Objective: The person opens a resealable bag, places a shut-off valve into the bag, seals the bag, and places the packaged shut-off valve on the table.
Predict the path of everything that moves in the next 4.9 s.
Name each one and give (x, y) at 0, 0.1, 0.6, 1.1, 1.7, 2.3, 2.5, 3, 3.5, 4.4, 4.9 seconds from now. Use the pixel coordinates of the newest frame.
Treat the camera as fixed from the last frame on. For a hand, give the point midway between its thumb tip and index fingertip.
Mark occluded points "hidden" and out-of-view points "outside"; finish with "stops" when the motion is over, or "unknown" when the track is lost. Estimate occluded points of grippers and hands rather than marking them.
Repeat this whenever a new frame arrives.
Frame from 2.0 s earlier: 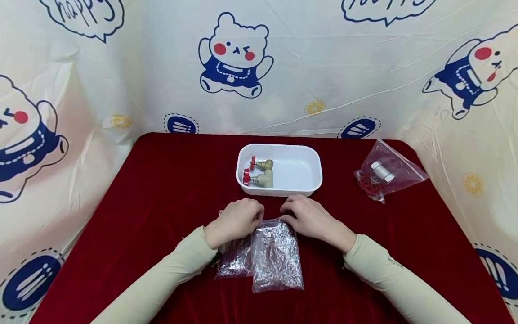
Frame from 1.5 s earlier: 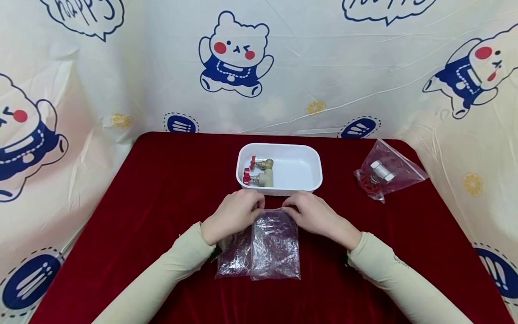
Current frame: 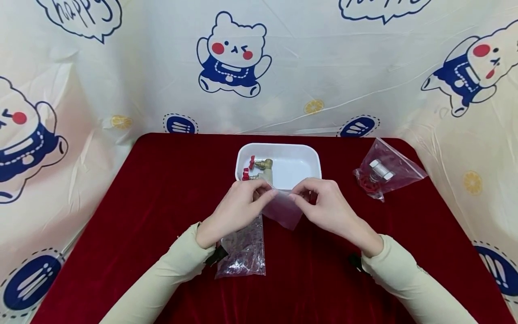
left hand: (269, 195) (269, 195) (266, 203) (265, 205) (266, 203) (270, 205) (270, 206) (271, 207) (271, 205) (268, 209) (267, 210)
right hand: (284, 199) (280, 202) (271, 213) (272, 216) (268, 206) (266, 206) (268, 207) (273, 207) (271, 206) (272, 209) (273, 210)

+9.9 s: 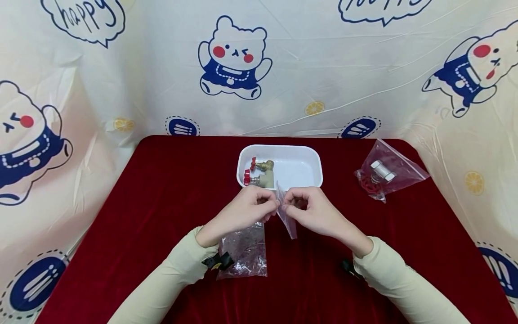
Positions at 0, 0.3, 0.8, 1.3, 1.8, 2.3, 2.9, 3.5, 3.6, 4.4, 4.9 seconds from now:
clear resealable plastic bag: (286, 214) (286, 214) (287, 214) (283, 216) (286, 217) (283, 213) (278, 212) (279, 208) (279, 208) (278, 207) (278, 204)
left hand: (267, 209) (269, 207) (267, 205) (262, 203) (273, 208) (279, 219) (272, 211) (265, 210) (263, 209) (276, 207) (274, 206)
right hand: (276, 209) (273, 204) (274, 202) (278, 201) (280, 201) (281, 197) (279, 212) (288, 216) (290, 216) (288, 214) (290, 211)

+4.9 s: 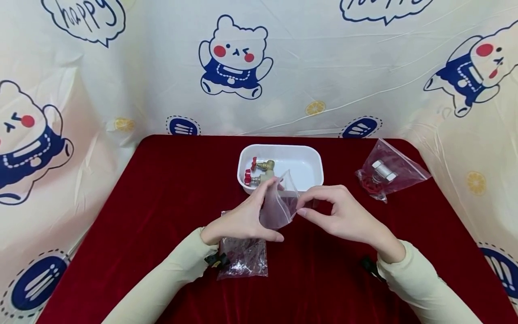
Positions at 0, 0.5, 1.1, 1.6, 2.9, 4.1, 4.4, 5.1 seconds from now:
right hand: (291, 212) (287, 207) (292, 163) (283, 157) (260, 178) (270, 180) (270, 178) (269, 183)

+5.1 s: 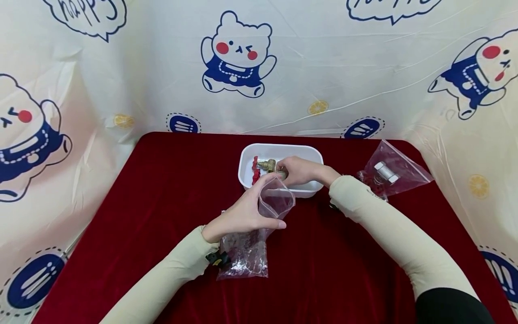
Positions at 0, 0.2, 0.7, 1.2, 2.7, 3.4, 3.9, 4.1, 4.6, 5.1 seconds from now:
gray shut-off valve with red handwheel: (271, 176) (272, 174) (272, 175) (275, 172) (290, 160) (295, 157) (299, 160) (296, 169) (292, 180) (288, 186)
right hand: (271, 183) (270, 180) (270, 182) (270, 177) (284, 158) (293, 153) (296, 154) (294, 162) (287, 177) (284, 185)

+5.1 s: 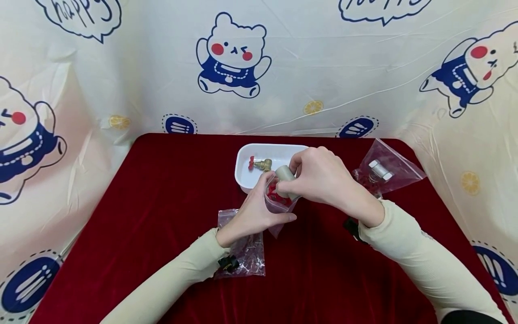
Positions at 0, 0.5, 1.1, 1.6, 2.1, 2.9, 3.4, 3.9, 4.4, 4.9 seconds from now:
clear resealable plastic bag: (279, 206) (279, 207) (280, 208) (280, 210) (279, 211) (279, 219) (277, 222) (275, 215) stops
gray shut-off valve with red handwheel: (282, 183) (281, 186) (280, 188) (277, 190) (275, 192) (274, 195) (272, 199) (272, 204) (272, 210) (272, 211)
left hand: (280, 193) (281, 193) (282, 195) (283, 196) (283, 195) (279, 195) (277, 197) (279, 200) (263, 183) (265, 189)
right hand: (279, 184) (277, 187) (277, 191) (276, 194) (277, 196) (274, 199) (272, 203) (269, 203) (279, 210) (279, 223)

